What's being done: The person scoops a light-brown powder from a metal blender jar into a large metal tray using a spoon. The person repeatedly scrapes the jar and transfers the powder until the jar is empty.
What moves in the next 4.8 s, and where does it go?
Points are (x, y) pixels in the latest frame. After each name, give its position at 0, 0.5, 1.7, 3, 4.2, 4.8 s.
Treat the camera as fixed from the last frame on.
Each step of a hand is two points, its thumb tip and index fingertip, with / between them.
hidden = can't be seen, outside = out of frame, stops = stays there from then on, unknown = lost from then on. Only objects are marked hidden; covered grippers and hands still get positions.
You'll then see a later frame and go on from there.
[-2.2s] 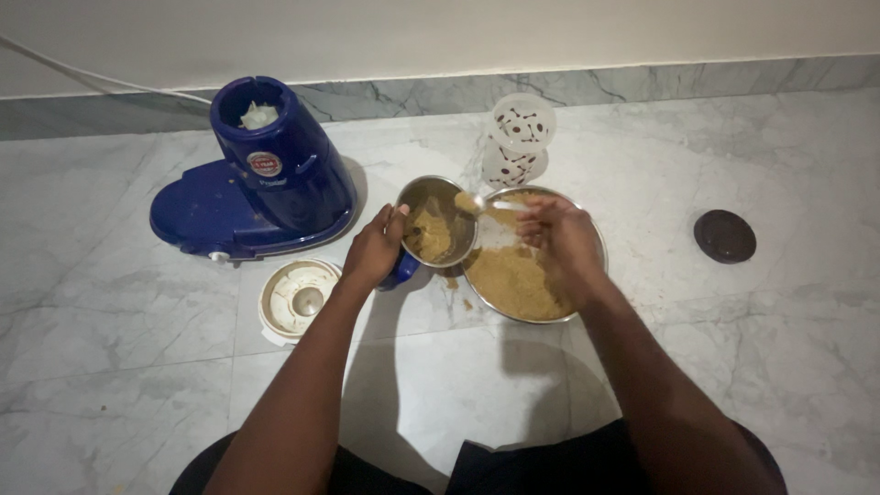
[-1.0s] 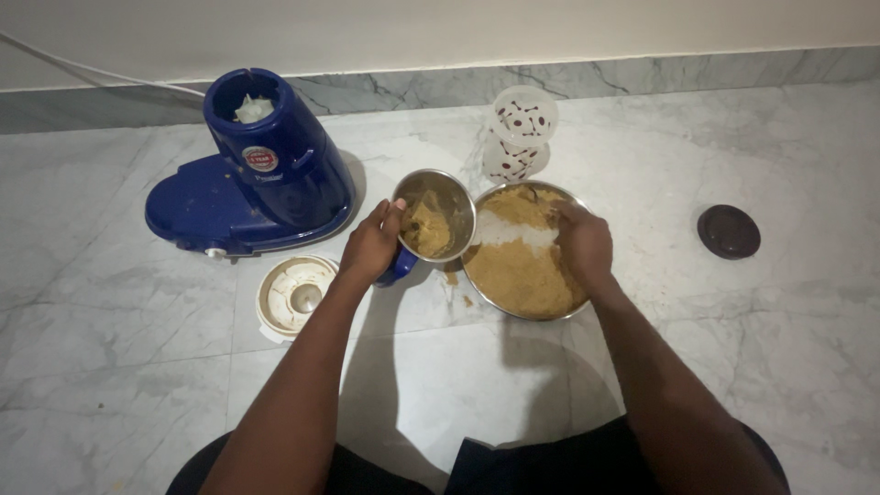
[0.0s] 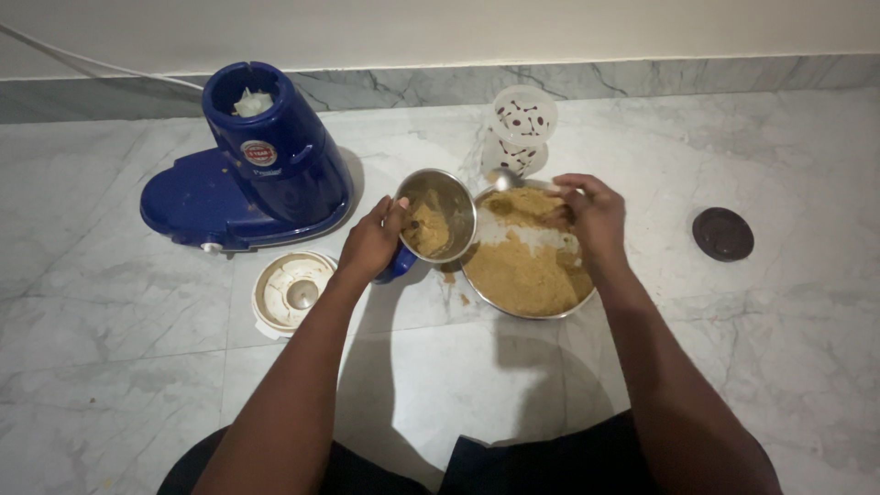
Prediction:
steel blender jar with blue handle: (436, 217) (438, 220) (438, 220) (445, 232) (447, 231) (439, 222)
metal spoon: (529, 184) (542, 205) (539, 185) (452, 243) (468, 237) (504, 198)
left hand: (404, 202)/(386, 198) (408, 204)/(386, 199) (410, 204)/(390, 196) (427, 214)/(400, 199) (427, 214)/(404, 198) (413, 205)/(390, 198)
right hand: (567, 192)/(557, 182) (576, 204)/(563, 197) (565, 193)/(558, 184) (467, 254)/(449, 237) (501, 229)/(485, 229) (545, 213)/(531, 199)

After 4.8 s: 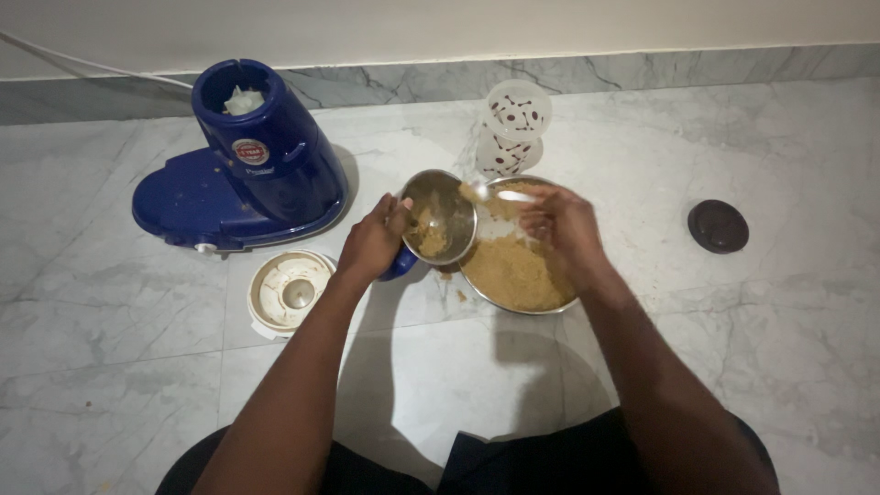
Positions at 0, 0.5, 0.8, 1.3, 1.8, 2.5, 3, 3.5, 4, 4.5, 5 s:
steel blender jar with blue handle: (436, 219) (434, 216) (434, 215) (434, 216) (441, 231) stops
metal spoon: (500, 194) (548, 194) (552, 199) (554, 176) (450, 224) (449, 232) (451, 235) (451, 229) stops
left hand: (409, 202)/(386, 195) (404, 201)/(384, 197) (403, 201)/(383, 196) (405, 202)/(386, 195) (422, 213)/(398, 197) stops
right hand: (542, 208)/(527, 195) (575, 203)/(565, 195) (566, 217)/(556, 204) (588, 183)/(579, 174) (473, 232)/(458, 218) (473, 236)/(454, 224) (467, 248)/(454, 234) (473, 246)/(457, 229) (475, 235)/(456, 221) (476, 234)/(459, 222) (475, 233)/(464, 226)

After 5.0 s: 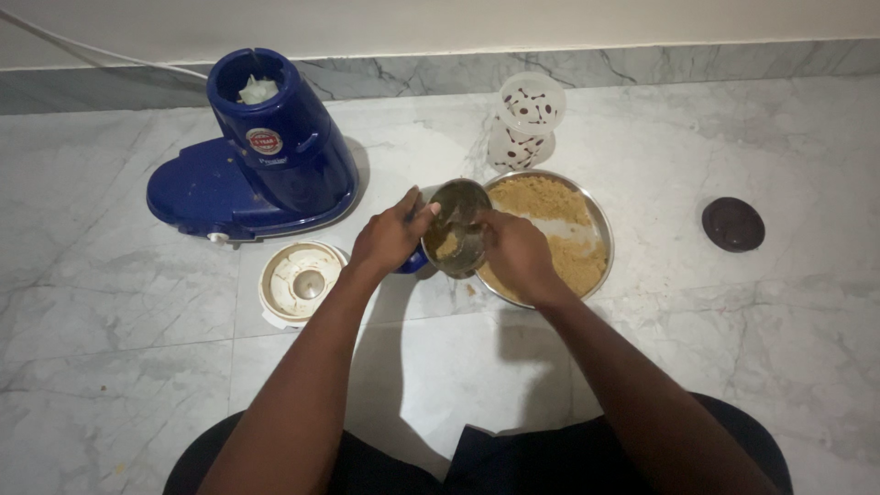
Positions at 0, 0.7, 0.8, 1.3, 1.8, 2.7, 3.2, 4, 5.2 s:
steel blender jar with blue handle: (452, 228) (454, 224) (454, 223) (450, 218) (444, 208) (448, 207) (453, 216) (455, 212) (450, 209)
metal spoon: (467, 223) (474, 224) (476, 223) (486, 206) (565, 181) (573, 177) (478, 217) (482, 226) (588, 191)
left hand: (438, 208)/(413, 191) (435, 205)/(411, 189) (434, 206)/(411, 188) (428, 198)/(403, 186) (415, 192)/(394, 190) (414, 190)/(399, 184) (428, 196)/(407, 187) (428, 193)/(405, 185) (422, 194)/(400, 184)
right hand: (486, 227)/(475, 220) (504, 218)/(491, 215) (509, 214)/(494, 210) (527, 208)/(513, 202) (603, 183)/(594, 174) (606, 186)/(596, 175) (505, 221)/(492, 212) (514, 223)/(501, 221) (617, 197)/(606, 185)

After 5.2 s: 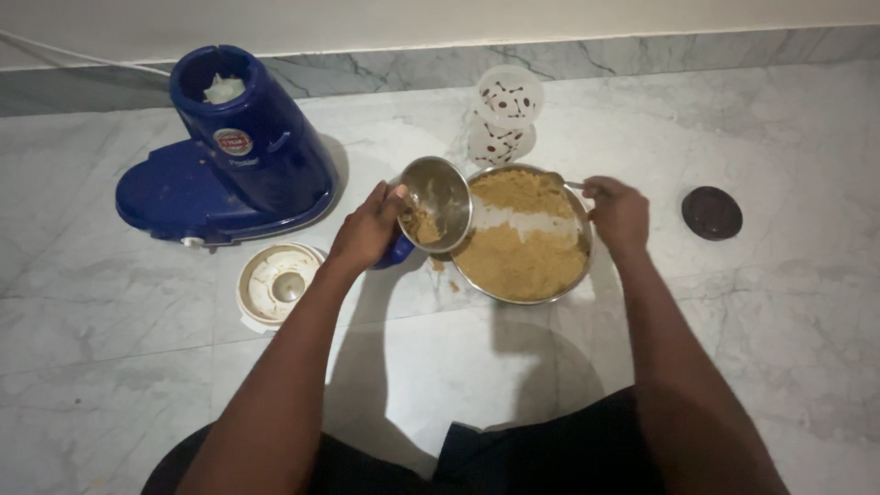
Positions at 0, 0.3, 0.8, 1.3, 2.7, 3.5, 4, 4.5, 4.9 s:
metal spoon: (569, 184) (570, 183) (503, 185) (456, 221) (504, 186) (583, 199) (574, 166) (459, 207) (451, 223)
right hand: (597, 190)/(587, 178) (586, 186)/(583, 177) (544, 181)/(535, 174) (474, 225)/(461, 216) (547, 199)/(534, 187) (600, 205)/(591, 198) (609, 180)/(601, 170) (485, 212)/(472, 203) (471, 231)/(457, 224)

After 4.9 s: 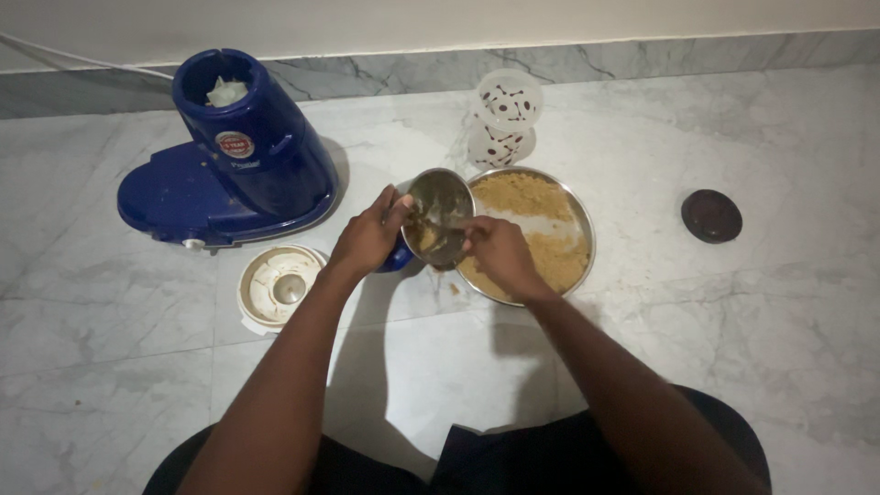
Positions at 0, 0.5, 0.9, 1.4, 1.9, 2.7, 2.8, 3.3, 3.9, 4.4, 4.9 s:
metal spoon: (452, 226) (457, 227) (497, 188) (565, 190) (566, 199) (522, 177) (482, 205) (452, 226) (456, 238) (509, 186) (513, 197)
right hand: (472, 233)/(458, 226) (488, 225)/(472, 225) (537, 204)/(524, 194) (595, 203)/(585, 191) (581, 205)/(576, 194) (564, 180)/(551, 172) (523, 196)/(509, 186) (467, 231)/(455, 225) (483, 235)/(469, 234) (555, 203)/(538, 190) (529, 205)/(523, 200)

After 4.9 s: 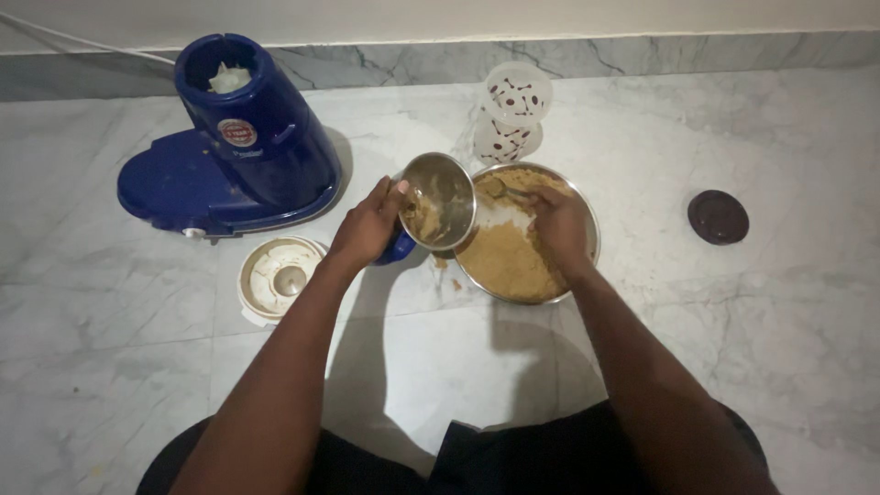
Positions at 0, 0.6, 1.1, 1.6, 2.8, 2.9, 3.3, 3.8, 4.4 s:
steel blender jar with blue handle: (436, 203) (434, 204) (437, 220) (438, 224) (430, 224) (430, 227) (431, 220) (418, 197) (425, 197)
metal spoon: (517, 194) (526, 167) (453, 213) (452, 224) (446, 238) (442, 243) (435, 248) (475, 203) (582, 194)
left hand: (405, 186)/(384, 178) (402, 186)/(385, 178) (411, 198)/(396, 181) (413, 198)/(399, 182) (401, 198)/(393, 181) (401, 200)/(396, 181) (401, 197)/(391, 182) (382, 179)/(390, 193) (395, 178)/(377, 176)
right hand: (533, 201)/(527, 197) (562, 174)/(551, 165) (476, 224)/(461, 204) (465, 238)/(448, 220) (465, 242)/(446, 230) (459, 244)/(442, 236) (458, 244)/(446, 238) (519, 218)/(508, 212) (624, 217)/(612, 206)

